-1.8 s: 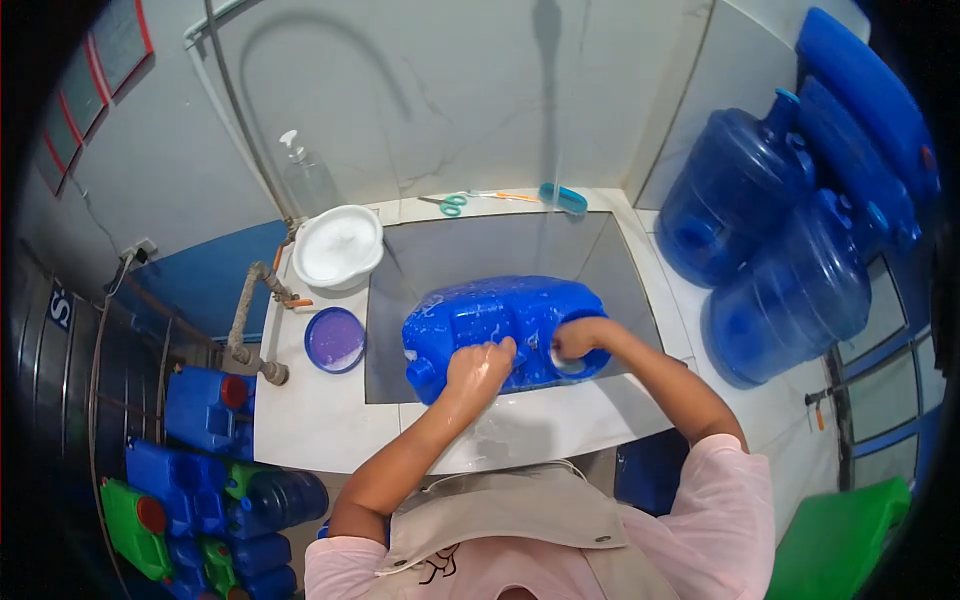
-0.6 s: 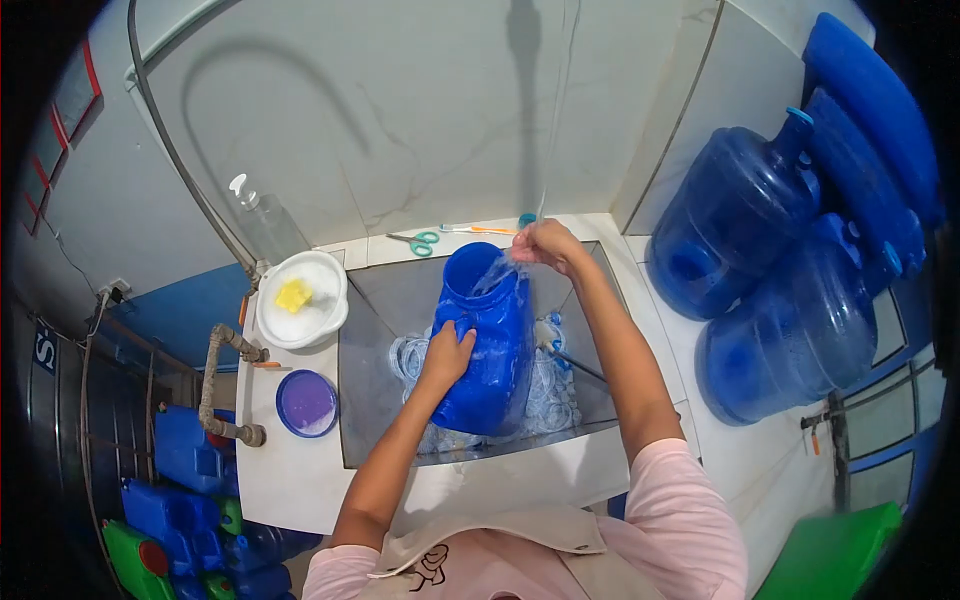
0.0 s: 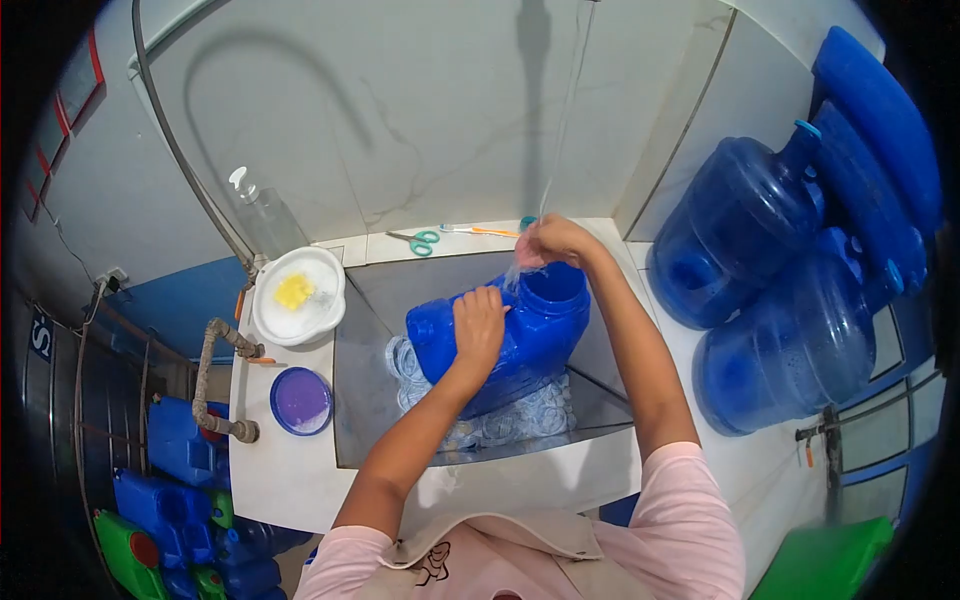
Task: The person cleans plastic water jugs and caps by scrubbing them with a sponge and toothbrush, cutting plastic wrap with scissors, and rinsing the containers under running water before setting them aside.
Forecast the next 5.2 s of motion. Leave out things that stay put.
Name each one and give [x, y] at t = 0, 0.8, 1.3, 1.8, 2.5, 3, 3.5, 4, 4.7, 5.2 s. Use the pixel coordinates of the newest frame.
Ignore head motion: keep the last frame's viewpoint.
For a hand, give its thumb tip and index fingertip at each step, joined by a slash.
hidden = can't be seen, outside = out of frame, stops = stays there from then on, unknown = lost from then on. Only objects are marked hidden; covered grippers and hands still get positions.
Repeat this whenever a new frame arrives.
blue plastic jerrycan: [507, 339] [520, 332] [518, 337] [485, 347] [521, 328] [512, 331] [503, 348] [455, 293] [431, 329] [420, 324]
left hand: [506, 309]/[491, 299] [545, 285]/[545, 271] [528, 298]/[513, 286] [478, 338]/[452, 336] [537, 285]/[528, 274] [532, 303]/[504, 306] [467, 339]/[466, 335] [367, 358]/[388, 360] [305, 414]/[334, 403] [270, 420]/[297, 407]
right hand: [527, 246]/[521, 253] [527, 235]/[520, 241] [533, 247]/[527, 251] [530, 241]/[529, 248] [524, 228]/[516, 237] [526, 229]/[520, 239] [511, 306]/[523, 266] [498, 178]/[522, 139] [513, 187]/[533, 181] [505, 190]/[528, 188]

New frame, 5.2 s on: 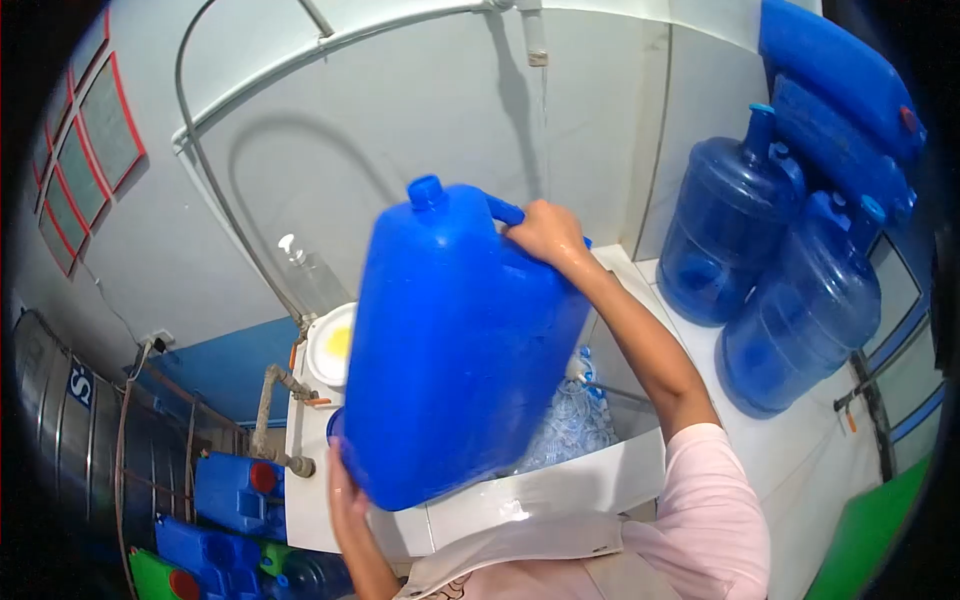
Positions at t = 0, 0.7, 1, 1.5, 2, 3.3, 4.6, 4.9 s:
blue plastic jerrycan: [458, 342] [449, 299] [484, 344] [553, 304] [542, 342] [528, 357] [521, 367] [506, 377]
left hand: [330, 438]/[354, 430] [327, 407]/[346, 398] [332, 387]/[345, 374] [626, 276]/[603, 209] [446, 293]/[420, 285] [513, 343]/[494, 342] [505, 368]/[491, 364] [475, 386]/[462, 384]
right hand: [509, 227]/[529, 223] [511, 186]/[523, 184] [567, 287]/[560, 283] [555, 341]/[539, 337] [631, 316]/[628, 306] [541, 268]/[533, 275] [547, 265]/[545, 276] [537, 267]/[534, 275]

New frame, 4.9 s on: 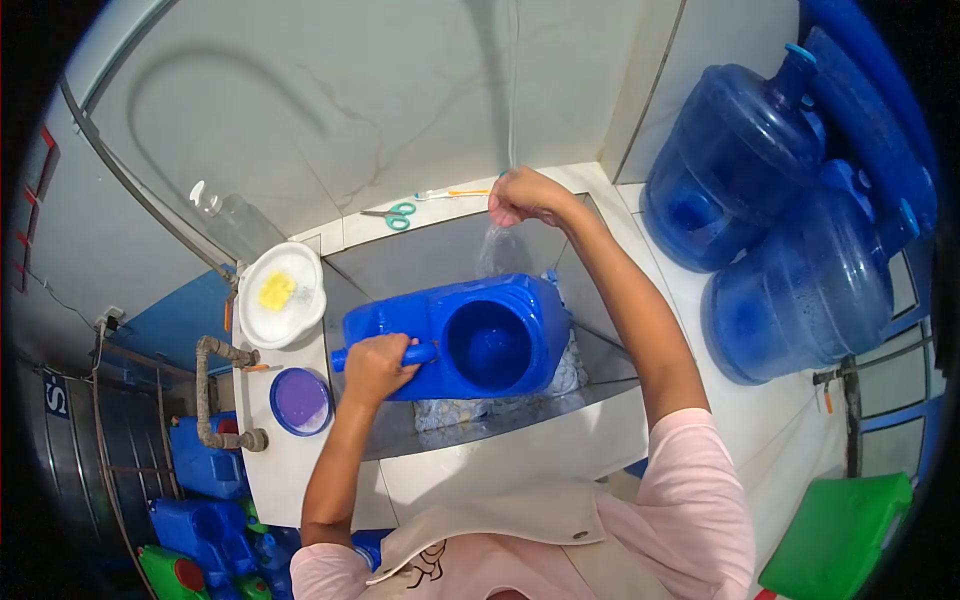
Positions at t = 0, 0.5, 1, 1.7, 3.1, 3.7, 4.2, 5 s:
blue plastic jerrycan: [458, 339] [452, 332] [468, 331] [506, 303] [365, 289] [407, 301] [409, 307] [389, 361]
left hand: [420, 352]/[404, 351] [359, 353]/[347, 367] [409, 344]/[396, 343] [505, 244]/[489, 249] [241, 424]/[265, 396] [274, 419]/[301, 397] [273, 425]/[292, 407] [292, 321]/[287, 261]
right hand: [497, 196]/[493, 206] [503, 196]/[500, 206] [495, 194]/[487, 199] [501, 183]/[495, 193] [460, 98]/[490, 92] [479, 136]/[508, 132] [475, 157]/[496, 147] unknown

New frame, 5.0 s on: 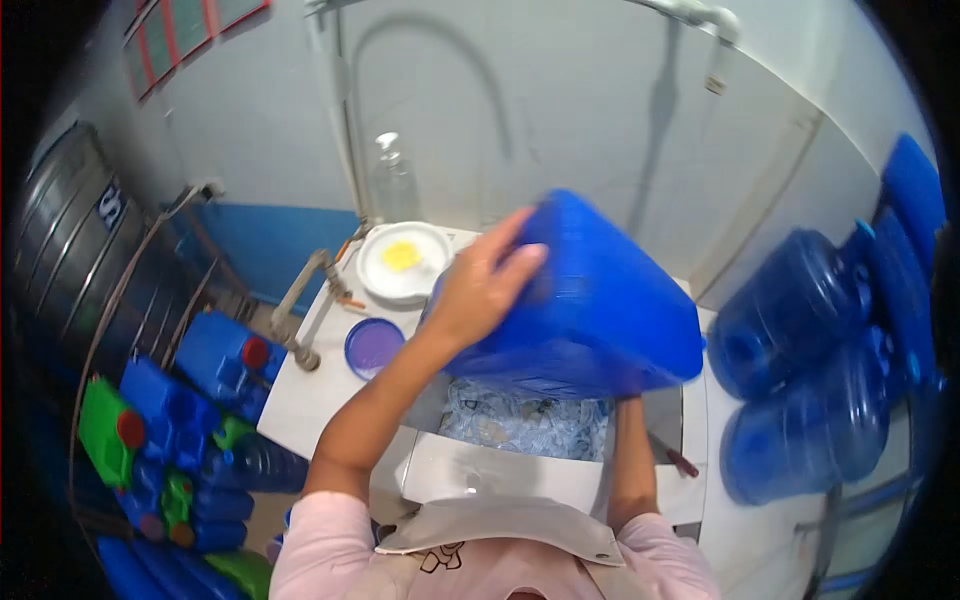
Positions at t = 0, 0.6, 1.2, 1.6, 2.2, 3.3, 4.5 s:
blue plastic jerrycan: [570, 307] hidden hidden hidden hidden hidden [630, 280]
left hand: [537, 249]/[529, 220] [342, 276]/[341, 280] [338, 269]/[322, 263] [340, 269]/[322, 262] [342, 269]/[318, 263] [351, 272]/[323, 264] [418, 273]/[435, 260]

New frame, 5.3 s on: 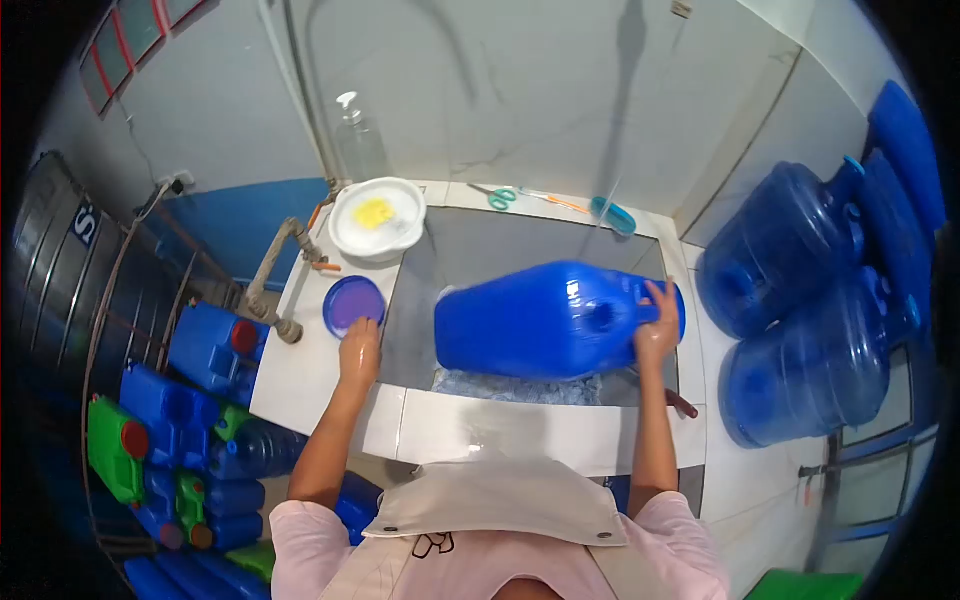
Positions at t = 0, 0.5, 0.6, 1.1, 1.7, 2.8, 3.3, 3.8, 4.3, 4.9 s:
blue plastic jerrycan: [555, 319] [586, 361] stops
large round purple-blue lid: [354, 306] [470, 249] [513, 251] [582, 264] [585, 226] [604, 224] [574, 250] [596, 277] [593, 281] [590, 259]
small blue screw cap: hidden [358, 295] [358, 295] [358, 295] [358, 295] [356, 292] [387, 289] [586, 241] [597, 244] [579, 252]
left hand: [376, 339]/[373, 331] [471, 263]/[467, 262] [514, 246]/[511, 252] [580, 237]/[586, 244] [573, 254]/[582, 245] [369, 305]/[366, 286] [391, 290]/[387, 276] [587, 240]/[587, 232] [596, 240]/[602, 240] [596, 233]/[595, 231]
right hand: [647, 302]/[648, 287] [629, 350]/[635, 335] [624, 291]/[623, 287] [601, 208]/[592, 216] [601, 218]/[594, 215] [593, 262]/[581, 245] [584, 227]/[580, 225] [603, 249]/[598, 242] [602, 253]/[593, 253] [574, 266]/[568, 257]

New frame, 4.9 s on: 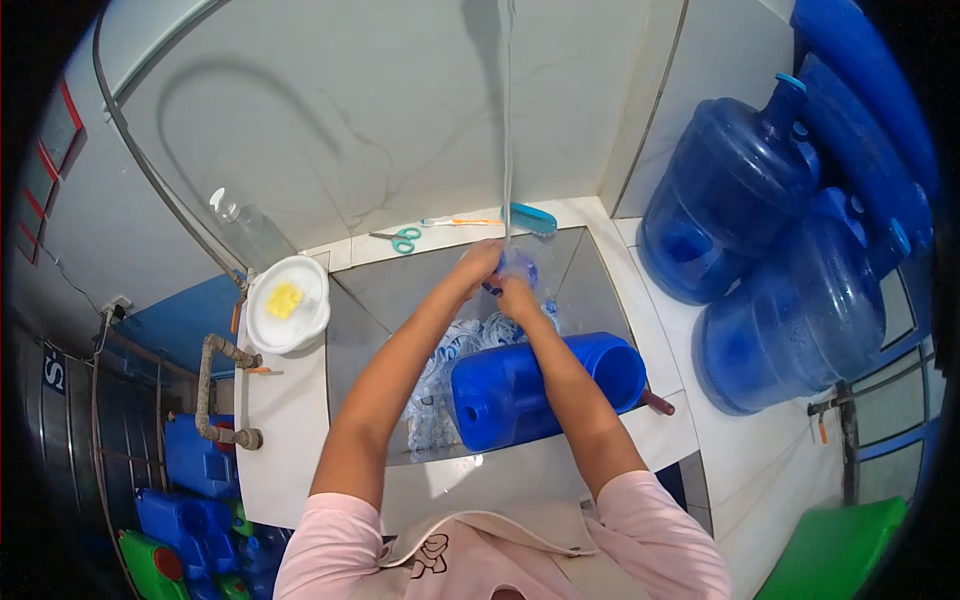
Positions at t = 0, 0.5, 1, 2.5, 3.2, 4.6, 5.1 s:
large round purple-blue lid: [514, 274] [499, 267] [505, 270] [505, 270] [506, 269] [502, 270] [491, 263]
small blue screw cap: [494, 279] [486, 346] [476, 422] hidden [473, 415] stops
left hand: [504, 255]/[505, 251] [482, 414]/[466, 407] [480, 397]/[462, 437] [482, 394]/[458, 407] [483, 433]/[466, 407] [490, 430]/[474, 406] [539, 421]/[546, 398]
right hand: [497, 290]/[489, 281] [495, 299]/[487, 289] [504, 306]/[486, 291] [498, 303]/[487, 292] [500, 302]/[489, 291] [498, 303]/[487, 293] [493, 274]/[489, 260]

